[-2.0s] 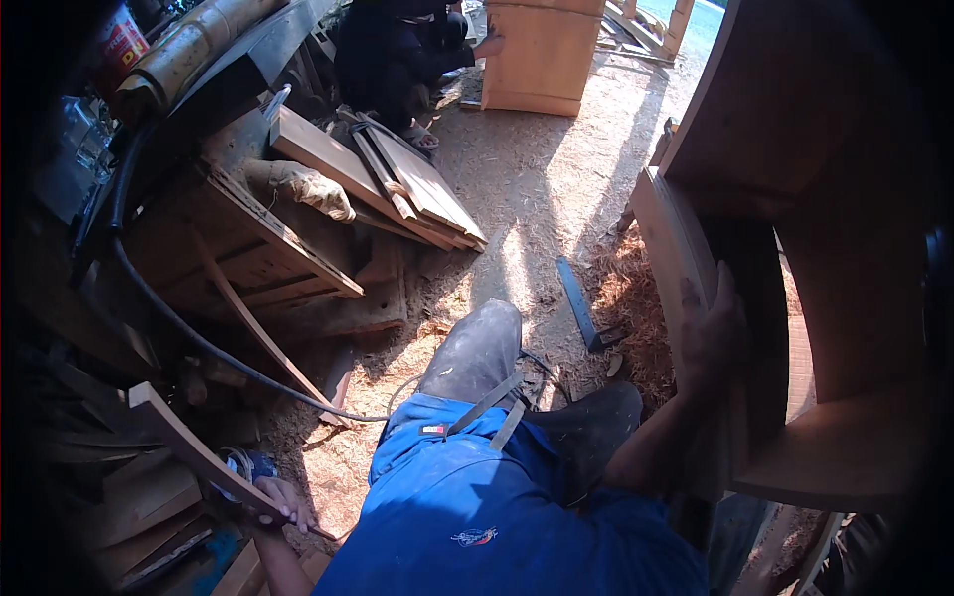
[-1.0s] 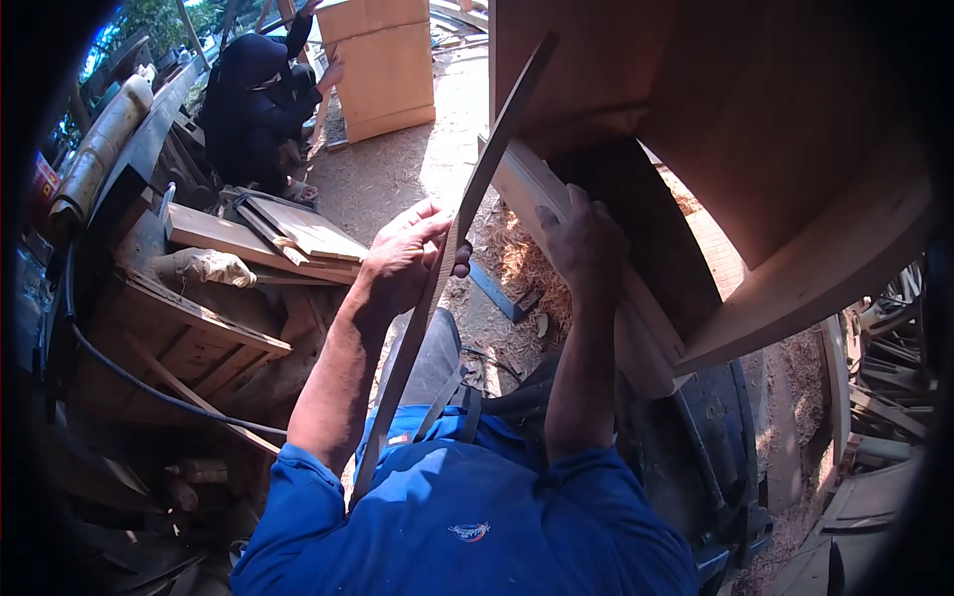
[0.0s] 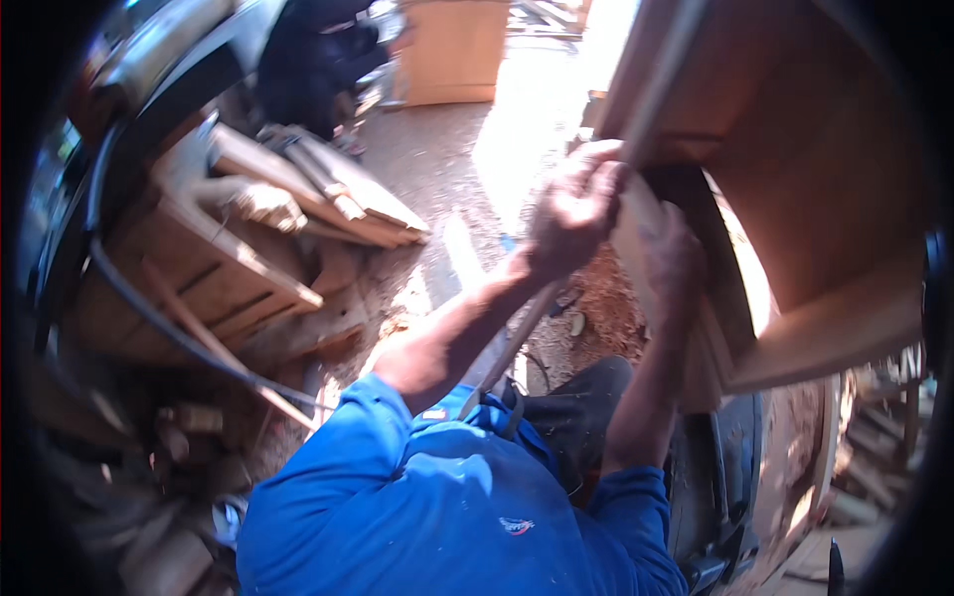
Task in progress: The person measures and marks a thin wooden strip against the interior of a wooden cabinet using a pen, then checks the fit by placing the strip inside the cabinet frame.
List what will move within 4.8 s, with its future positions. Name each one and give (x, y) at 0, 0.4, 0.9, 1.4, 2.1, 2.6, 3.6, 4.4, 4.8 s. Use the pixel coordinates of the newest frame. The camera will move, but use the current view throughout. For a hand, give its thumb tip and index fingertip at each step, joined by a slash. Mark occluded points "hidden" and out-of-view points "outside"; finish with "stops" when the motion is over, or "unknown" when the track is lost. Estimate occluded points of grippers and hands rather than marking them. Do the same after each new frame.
thin wooden strip: (599, 213) (627, 185) (644, 202) (566, 183) (435, 168) (456, 195) (494, 244) stops
thin wooden strip: (213, 347) (213, 347) (213, 347) (213, 347) hidden hidden (241, 368) (203, 407) (200, 410)
left hand: (614, 173)/(626, 162) (614, 210)/(599, 186) (633, 225)/(616, 209) (546, 189)/(533, 179) (452, 172)/(440, 162) (559, 223)/(551, 193) (230, 325)/(197, 329) (159, 376)/(163, 370) (150, 388)/(157, 374)
right hand: (646, 228)/(667, 215) (656, 216)/(671, 193) (660, 206)/(675, 194) (660, 221)/(682, 205) (633, 228)/(665, 217) (621, 222)/(652, 210) (650, 227)/(673, 206) (663, 217)/(678, 202) (660, 215)/(674, 196)

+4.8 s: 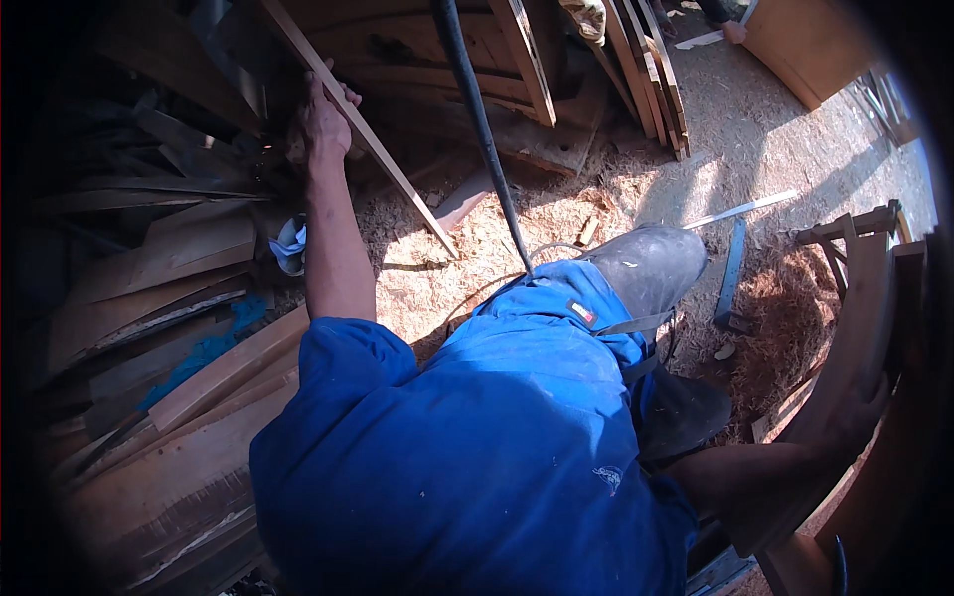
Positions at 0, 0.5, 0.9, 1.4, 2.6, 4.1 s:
thin wooden strip: (355, 119) (487, 369) (866, 307) hidden (813, 373) (755, 525)
left hand: (312, 72)/(331, 65) (175, 163)/(304, 137) (915, 381)/(883, 372) unknown
right hand: (868, 373)/(884, 372) (856, 366)/(877, 380) (854, 372)/(872, 383) (853, 370)/(870, 382) (692, 505)/(730, 513) (661, 528)/(695, 547)

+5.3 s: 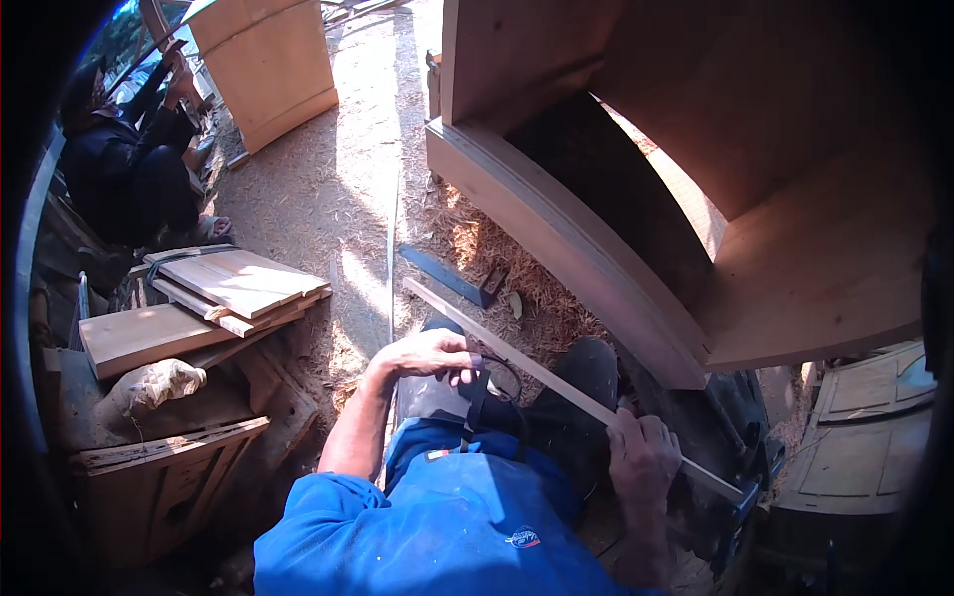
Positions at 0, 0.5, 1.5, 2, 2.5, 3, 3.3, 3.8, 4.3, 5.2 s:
thin wooden strip: (392, 256) (393, 256) (312, 233) (479, 217) (614, 251) (703, 304) (733, 377) (651, 417) (662, 377) (687, 372)
thin wooden strip: (563, 387) (554, 363) (534, 363) stops
left hand: (479, 357)/(477, 366) (399, 319)/(384, 316) (379, 329)/(429, 362) (496, 354)/(514, 303) (522, 371)/(530, 342) (671, 299)/(681, 298) (731, 297)/(735, 278) (708, 373)/(719, 358) (702, 376)/(708, 407) (702, 369)/(711, 397)
right hand: (618, 435)/(628, 414) (589, 419)/(599, 400) (471, 407)/(480, 363) (447, 437)/(461, 388) (488, 443)/(504, 397) (548, 449)/(605, 394) (604, 497)/(658, 452) (595, 513)/(645, 469) (605, 525)/(657, 482) (600, 525)/(649, 485)

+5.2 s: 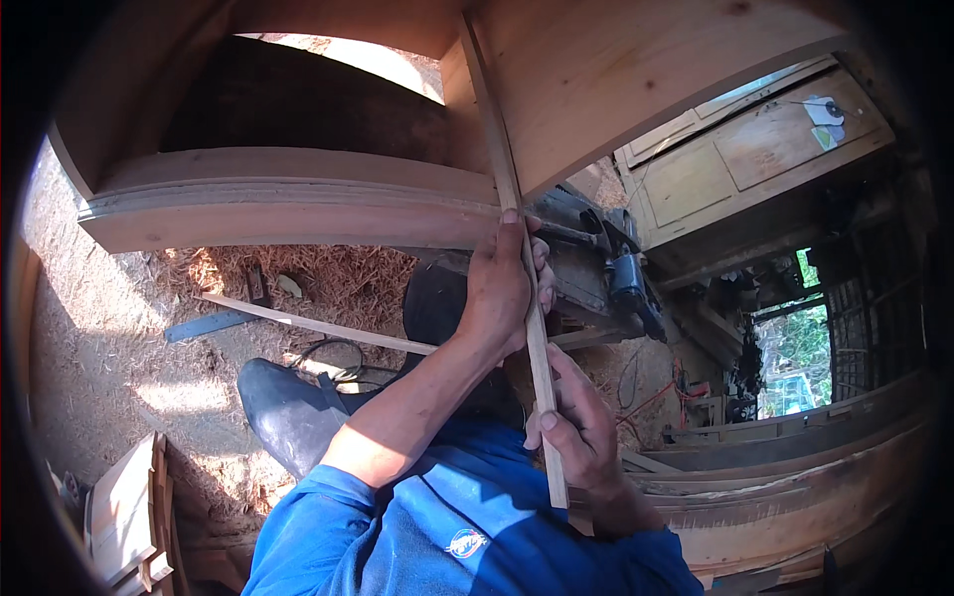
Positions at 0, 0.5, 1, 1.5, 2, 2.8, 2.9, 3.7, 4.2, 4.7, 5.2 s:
thin wooden strip: (519, 246) (541, 264) (541, 244) (533, 215) (533, 216) (535, 216) (532, 213) (536, 211) (534, 207) (537, 211) (521, 204)
black pen: hidden hidden (708, 351) outside outside (425, 81) (398, 116) hidden hidden (446, 134) (737, 244)
left hand: (510, 211)/(538, 227) (515, 210)/(545, 224) (515, 205)/(546, 223) (521, 208)/(555, 226) (520, 205)/(557, 226) (522, 204)/(561, 225) (520, 202)/(559, 223) (528, 209)/(561, 226) (523, 209)/(560, 230) (530, 207)/(561, 226) (557, 245)/(518, 209)
right hand: (548, 417)/(551, 349) (786, 538)/(841, 379) (710, 523)/(686, 359) (453, 24)/(463, 19) (468, 25)/(475, 21) (459, 135)/(475, 131) (456, 146)/(478, 139) (495, 155)/(491, 150) (495, 156)/(496, 151) (477, 152)/(491, 144) (659, 217)/(652, 186)

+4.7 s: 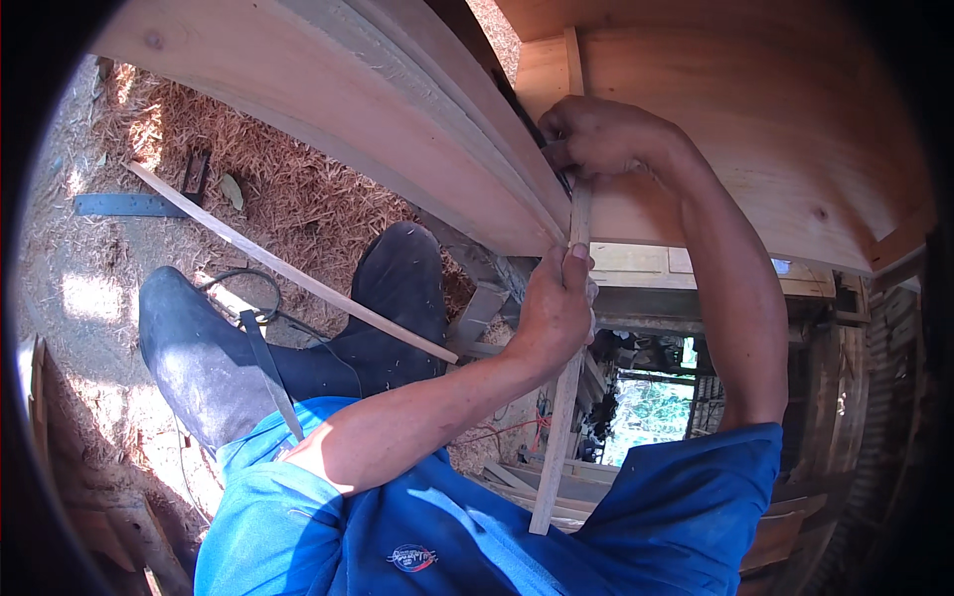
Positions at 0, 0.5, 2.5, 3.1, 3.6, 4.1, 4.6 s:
thin wooden strip: (578, 246) (580, 238) (529, 257) (539, 320) (562, 296) (565, 389) (593, 307)
black pen: (529, 127) (785, 379) hidden hidden hidden hidden hidden
left hand: (581, 243)/(587, 267) (595, 289)/(571, 240) (492, 312)/(487, 292) (487, 370)/(512, 326) (506, 356)/(532, 316) (553, 408)/(577, 374) (621, 235)/(646, 222)
right hand: (554, 164)/(562, 161) (759, 348)/(759, 324) (708, 442)/(723, 419) (355, 309)/(354, 291) (486, 378)/(492, 363) (599, 406)/(621, 373) (590, 360)/(555, 319)

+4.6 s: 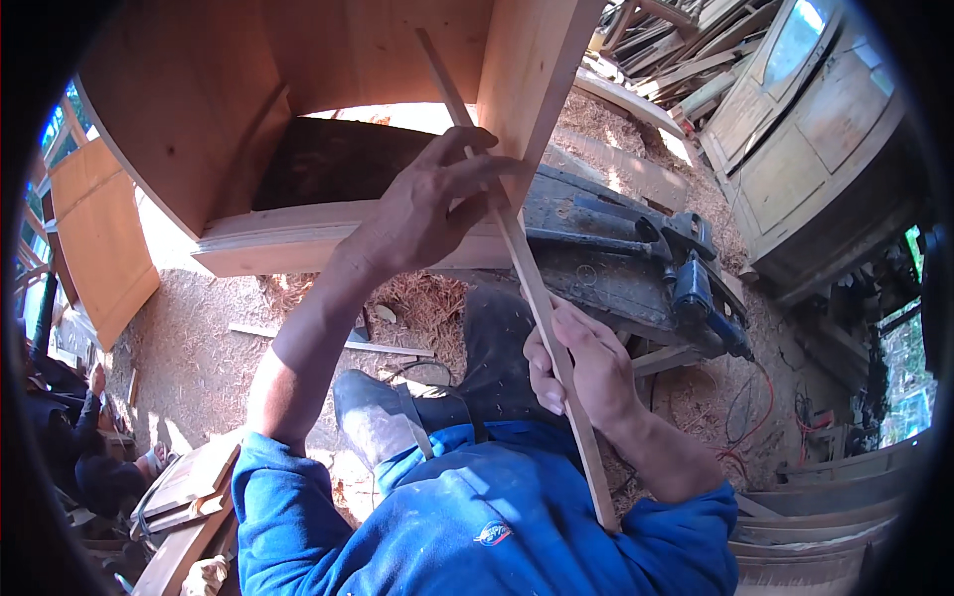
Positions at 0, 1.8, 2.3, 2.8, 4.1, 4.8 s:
thin wooden strip: (525, 265) (553, 257) (581, 251) (608, 264) (573, 254) (471, 225)
black pen: hidden hidden hidden (495, 501) (497, 153) (553, 378)
left hand: (489, 194)/(504, 164) (515, 150)/(517, 138) (520, 143)/(522, 136) (511, 139)/(512, 133) (510, 146)/(515, 142) (442, 87)/(438, 76)

